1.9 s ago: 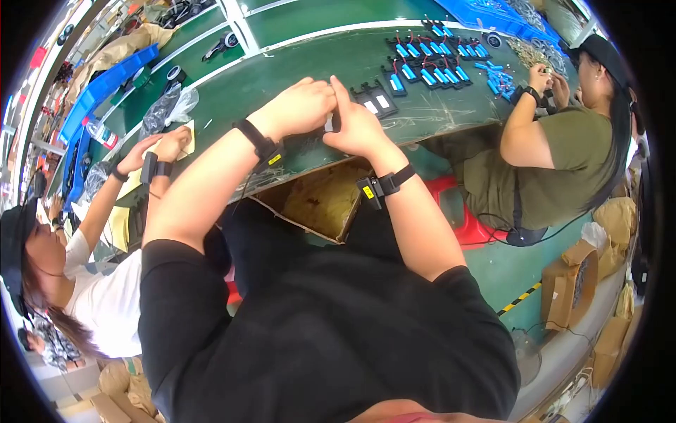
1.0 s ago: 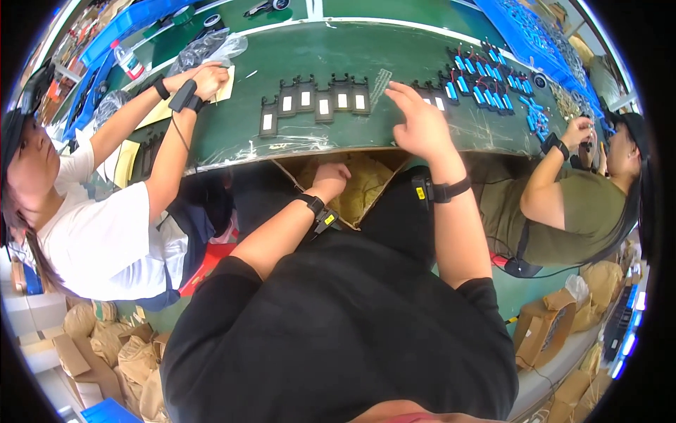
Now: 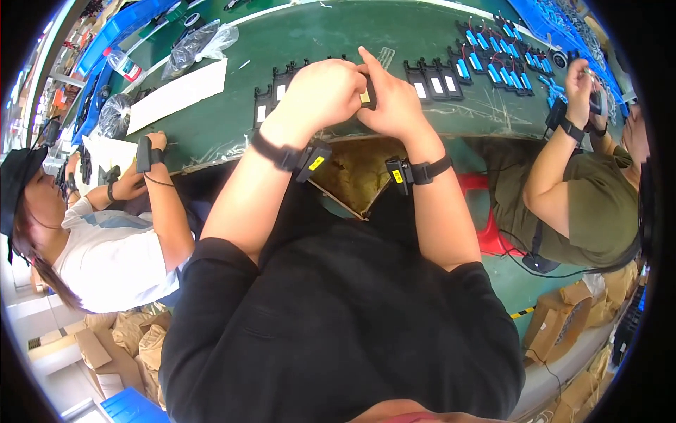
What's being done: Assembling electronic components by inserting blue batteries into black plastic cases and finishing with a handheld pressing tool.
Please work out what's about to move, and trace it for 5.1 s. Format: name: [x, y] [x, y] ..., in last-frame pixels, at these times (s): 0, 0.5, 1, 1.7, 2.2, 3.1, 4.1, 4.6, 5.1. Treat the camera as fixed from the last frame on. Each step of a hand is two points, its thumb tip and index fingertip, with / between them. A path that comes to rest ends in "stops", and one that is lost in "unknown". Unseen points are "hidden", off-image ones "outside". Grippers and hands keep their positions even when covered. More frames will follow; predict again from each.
round black display unit with wired battery: hidden hidden [449, 55] [410, 21] outside [309, 85] [294, 98] [270, 68] outside
left hand: [351, 93]/[355, 91] [353, 98]/[352, 98] [361, 94]/[365, 90] [351, 160]/[350, 160] [371, 186]/[376, 194] [324, 56]/[323, 45] [307, 59]/[335, 51] [342, 54]/[333, 33] outside
right hand: [364, 107]/[363, 50] [364, 110]/[369, 47] [364, 108]/[376, 43] [395, 17]/[415, 3] [394, 18]/outside [387, 137]/[363, 112] [389, 130]/[365, 108] [411, 130]/[374, 88] [383, 140]/[379, 121]

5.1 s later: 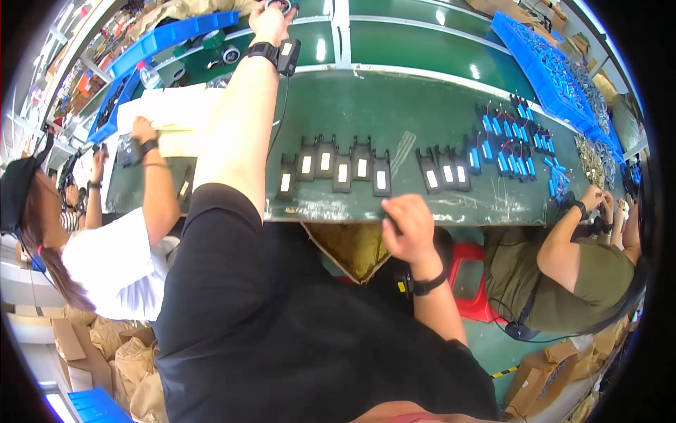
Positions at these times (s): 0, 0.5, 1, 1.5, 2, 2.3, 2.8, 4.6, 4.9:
black plastic case with white label: [381, 177] [381, 177] [372, 173] [371, 168] [452, 196] [457, 203] hidden hidden [452, 177]
round black display unit with wired battery: [278, 6] [291, 43] [234, 84] stops
round black display unit with wired battery: hidden hidden hidden hidden [621, 267] [621, 267] [621, 267] [346, 212] [310, 225]
left hand: [278, 3]/outside [294, 39]/[296, 43] [358, 158]/[363, 152] [346, 164]/[349, 163] [398, 196]/[402, 159] [423, 189]/[419, 144] [389, 215]/[395, 189] [399, 209]/[363, 147] [363, 201]/[326, 165]
right hand: [388, 219]/[386, 203] [384, 224]/[385, 207] [386, 182]/[386, 135] [360, 181]/[369, 129] [433, 206]/[461, 153] [445, 213]/[458, 168] [427, 195]/[436, 178] [376, 222]/[403, 175] [359, 261]/[339, 234]

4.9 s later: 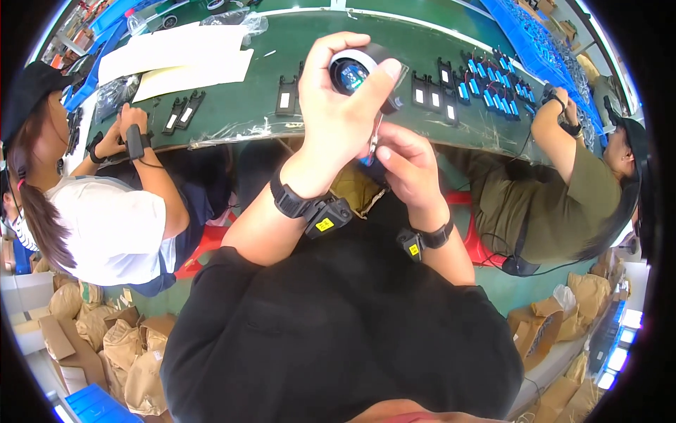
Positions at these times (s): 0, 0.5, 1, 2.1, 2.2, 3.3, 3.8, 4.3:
black plastic case with white label: [361, 116] [361, 116] [361, 116] [361, 116] [361, 116] [361, 116] [361, 116] [363, 100]
round black display unit with wired battery: [359, 72] [362, 93] [381, 103] [382, 103] [382, 103] outside outside outside
left hand: [397, 72]/[366, 43] [401, 95]/[375, 58] [414, 109]/[394, 72] [414, 113]/[399, 79] [414, 113]/[399, 79] outside outside [359, 98]/[358, 99]
right hand: [380, 150]/[360, 125] [382, 143]/[366, 123] [392, 131]/[374, 124] [404, 127]/[380, 104] [404, 126]/[380, 104] [382, 137]/[379, 112] [381, 123]/[382, 99] [361, 111]/[378, 59]

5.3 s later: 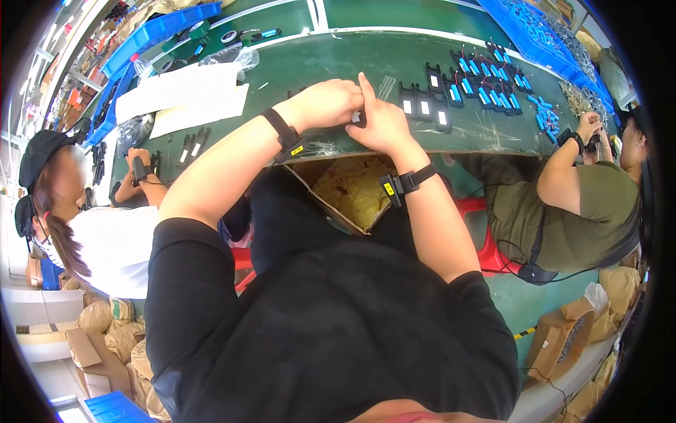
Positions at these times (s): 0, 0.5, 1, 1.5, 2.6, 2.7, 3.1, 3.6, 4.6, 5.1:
black plastic case with white label: [358, 115] [350, 111] [381, 91] [409, 75] stops
round black display unit with wired battery: hidden hidden hidden hidden [346, 3] [325, 11] [253, 104] [219, 134] [257, 106] [239, 2]
left hand: [352, 115]/[359, 109] [341, 195]/[340, 199] [352, 183]/[355, 179] [352, 194]/[361, 202] [366, 32]/[347, 5] [372, 51]/[355, 13] [359, 92]/[330, 59] [367, 102]/[339, 71] [370, 103]/[344, 72] outside
right hand: [352, 128]/[363, 75] [354, 126]/[344, 78] [413, 72]/[409, 51] [377, 151]/[369, 145] [393, 131]/[393, 110] [384, 119]/[400, 80] [345, 151]/[323, 144] [368, 145]/[346, 137] [371, 142]/[350, 140] [382, 131]/[375, 111]

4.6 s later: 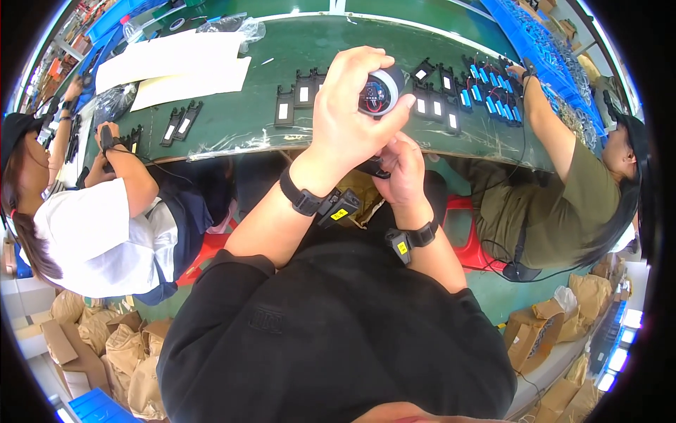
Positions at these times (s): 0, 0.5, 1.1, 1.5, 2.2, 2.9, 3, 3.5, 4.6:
black plastic case with white label: [348, 98] [348, 98] [348, 98] [348, 98] [369, 118] [370, 122] [371, 123] [373, 122] [369, 118]
round black display unit with wired battery: [379, 91] outside outside outside [257, 2] stops
left hand: [407, 100]/[390, 63] outside outside outside [360, 121]/[363, 116] [353, 122]/[348, 121] [357, 121]/[354, 120] [357, 120]/[356, 119] [342, 119]/[344, 127]
right hand: [391, 138]/[369, 133] [395, 126]/[392, 105] [386, 134]/[387, 122] [382, 123]/[386, 118] [382, 135]/[390, 88] [362, 136]/[386, 76] [362, 135]/[387, 76] [363, 135]/[381, 81] [366, 138]/[376, 91]

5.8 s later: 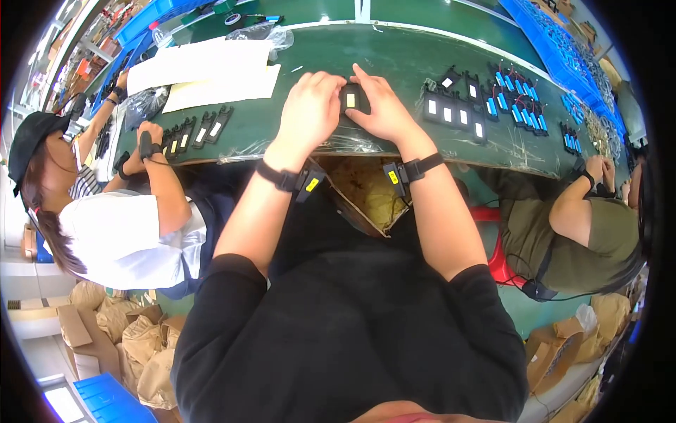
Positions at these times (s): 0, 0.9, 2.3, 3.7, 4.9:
black plastic case with white label: [352, 99] [361, 104] [418, 106] stops
black plastic case with white label: hidden hidden [366, 112] [368, 115] [418, 111]
left hand: [337, 94]/[345, 87] [348, 101]/[351, 98] [363, 151]/[368, 152] [363, 194]/[363, 199] [382, 197]/[382, 197]
right hand: [350, 114]/[358, 66] [355, 116]/[356, 67] [365, 133]/[356, 86] [371, 132]/[360, 80] [428, 3]/outside

